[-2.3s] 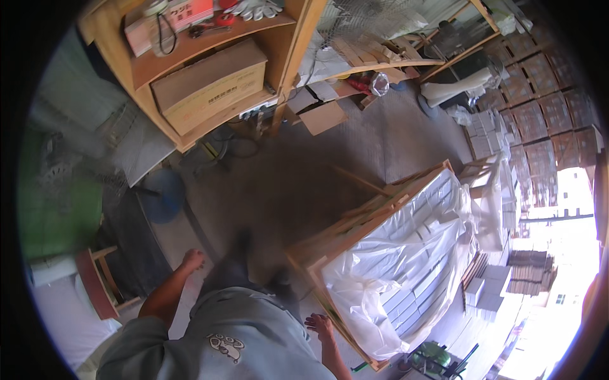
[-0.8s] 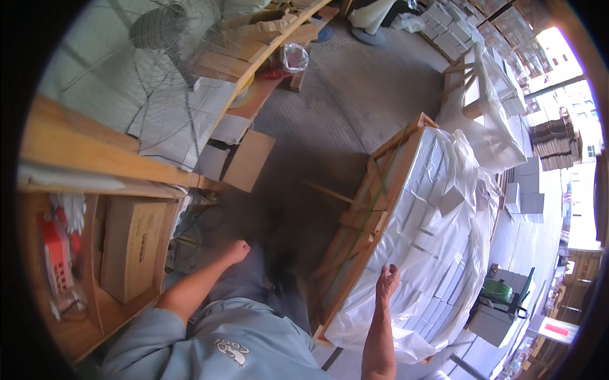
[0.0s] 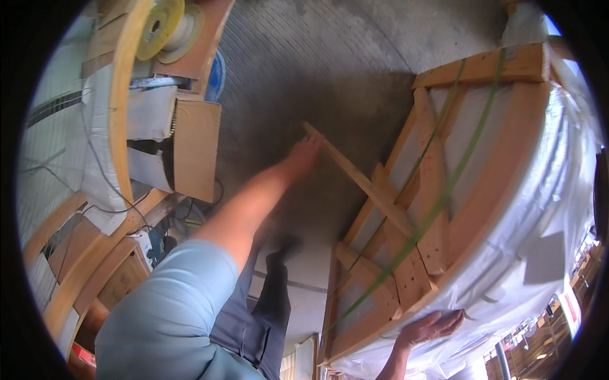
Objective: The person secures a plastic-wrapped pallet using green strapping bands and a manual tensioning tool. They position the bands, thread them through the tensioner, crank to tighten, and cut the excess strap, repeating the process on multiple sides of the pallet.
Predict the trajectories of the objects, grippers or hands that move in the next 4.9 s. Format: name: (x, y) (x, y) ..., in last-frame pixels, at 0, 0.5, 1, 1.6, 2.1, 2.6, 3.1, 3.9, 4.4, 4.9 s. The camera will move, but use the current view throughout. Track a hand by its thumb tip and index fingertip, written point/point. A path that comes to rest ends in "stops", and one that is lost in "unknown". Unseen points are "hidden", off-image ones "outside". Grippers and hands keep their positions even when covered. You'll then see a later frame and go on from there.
long wooden slat: (360, 178) (352, 186) (304, 159) (230, 118) hidden hidden hidden hidden hidden hidden
left hand: (314, 156)/(322, 138) (313, 156)/(316, 150) (267, 209)/(261, 209) (226, 199)/(214, 196) (160, 66)/(162, 85) outside unknown
right hand: (440, 312)/(462, 310) (438, 322)/(462, 315) (439, 315)/(461, 310) (435, 295)/(452, 297) (433, 290)/(447, 287) (460, 225)/(471, 223) (485, 99)/(487, 120) (378, 201)/(353, 203) (289, 216)/(279, 210) (266, 261)/(264, 254)

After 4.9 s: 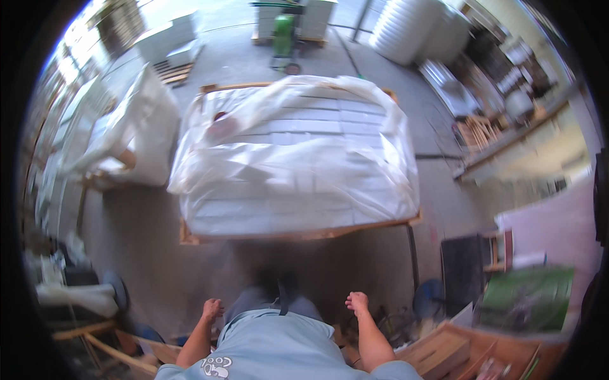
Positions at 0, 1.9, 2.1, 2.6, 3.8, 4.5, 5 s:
left hand: (219, 300)/(220, 302) (419, 220)/(414, 222) (422, 214)/(417, 218) (429, 197)/(426, 201) (412, 138)/(410, 141) (393, 118)/(394, 123) (384, 107)/(384, 112)
right hand: (351, 292)/(349, 294) (407, 309)/(405, 314) (419, 300)/(416, 303) (455, 263)/(454, 264) (449, 160)/(449, 163) (419, 96)/(418, 100) (408, 83)/(407, 87)

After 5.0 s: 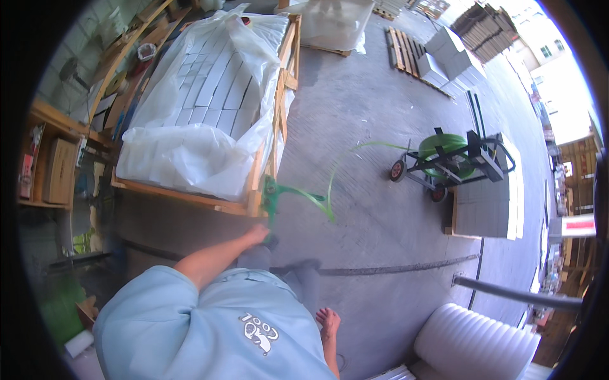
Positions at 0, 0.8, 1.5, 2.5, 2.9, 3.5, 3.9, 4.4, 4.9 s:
green strap tensioner: (273, 195) (271, 196) (271, 191) (270, 184) (271, 189) (270, 183) stops
green plastic strapping band: (325, 209) (331, 204) (290, 134) (290, 134) (290, 134) (307, 177) (322, 180) stops
left hand: (269, 231)/(266, 234) (274, 226)/(272, 234) (279, 228)/(272, 234) (279, 232)/(274, 236) (278, 229)/(273, 230) (272, 219)/(270, 221) (274, 219)/(272, 224) (276, 228)/(268, 230) (276, 226)/(271, 228)
right hand: (329, 308)/(325, 307) (325, 192)/(326, 191) (287, 230)/(291, 233) (300, 225)/(306, 223) (307, 196)/(307, 202) (269, 173)/(270, 179) (268, 168)/(267, 176) (301, 216)/(306, 216) (290, 235)/(297, 237)

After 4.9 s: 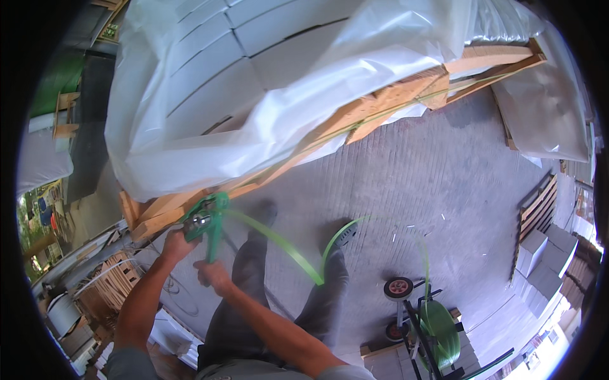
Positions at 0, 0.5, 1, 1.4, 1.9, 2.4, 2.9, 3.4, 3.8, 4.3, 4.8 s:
green plastic strapping band: (297, 258) (297, 258) (297, 258) (297, 258) (297, 258) (297, 258) (297, 258) (350, 257) (352, 253) (333, 247) (380, 270)
small metal strap seal: hidden hidden hidden hidden hidden hidden hidden hidden (442, 376) outside (423, 371)
left hand: (201, 235)/(196, 229) (201, 233)/(195, 224) (205, 233)/(192, 223) (237, 261)/(232, 259) (274, 229)/(269, 233) (355, 255)/(346, 255) (394, 287)/(385, 286) (375, 298)/(366, 297) (376, 278)/(366, 277) (320, 272)/(313, 275) (393, 316)/(382, 316)
right hand: (196, 264)/(201, 272) (219, 271)/(219, 276) (345, 285)/(340, 285) (399, 313)/(393, 317) (378, 343)/(374, 337) outside (433, 374)/(430, 375) (437, 371)/(435, 374) (444, 376)/(440, 377) (447, 379)/outside (425, 375)/(424, 369)

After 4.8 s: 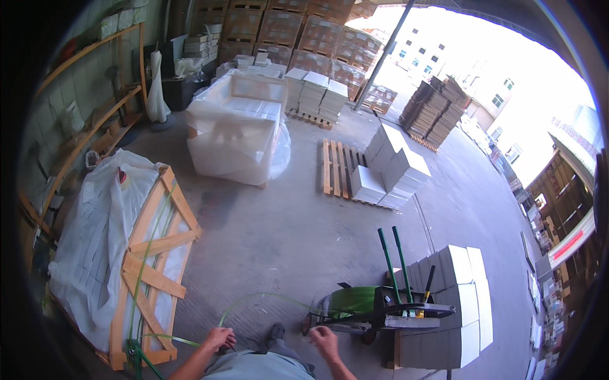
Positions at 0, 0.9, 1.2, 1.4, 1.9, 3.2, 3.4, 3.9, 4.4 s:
green plastic strapping band: (221, 324) (200, 342) (197, 341) (199, 338) (180, 333) (171, 333) (172, 334) (165, 340) (171, 338)
small metal strap seal: (313, 332) hidden hidden hidden hidden (146, 333) (146, 334) (143, 338) hidden
left hand: (229, 330)/(232, 336) (207, 337)/(213, 341) (193, 342)/(202, 345) (187, 349)/(197, 351) (153, 346)/(156, 348) (144, 341)/(141, 339) stops
right hand: (315, 331)/(316, 330) (208, 348)/(207, 339) (188, 344)/(188, 339) (177, 347)/(181, 346) (155, 335)/(160, 335) (140, 327)/(144, 329) (141, 327)/(144, 330) (141, 334)/(144, 336) (146, 327)/(150, 327)

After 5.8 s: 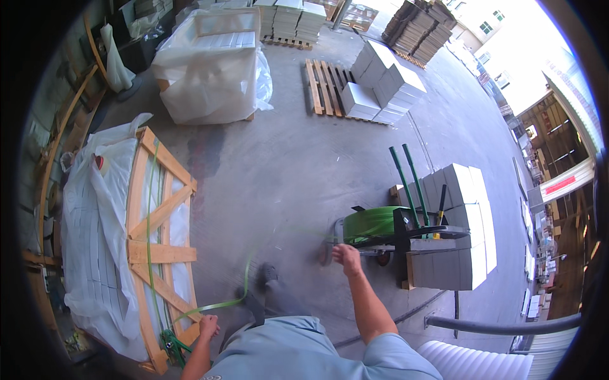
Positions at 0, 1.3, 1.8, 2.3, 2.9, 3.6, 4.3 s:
long-handled green strap crimper: (413, 198) (398, 170) (289, 182) (138, 225) (184, 293) (175, 216) (159, 274)
left hand: (214, 316)/(217, 321) (232, 281)/(235, 287) (251, 241)/(239, 239) (201, 287)/(208, 294) (215, 348)/(219, 354) (235, 328)/(238, 330) (234, 332)/(240, 334)
right hand: (342, 244)/(338, 246) (421, 185)/(418, 188) (298, 175)/(308, 183) (205, 242)/(220, 238) (220, 274)/(226, 275) (213, 189)/(220, 187) (192, 254)/(196, 249)

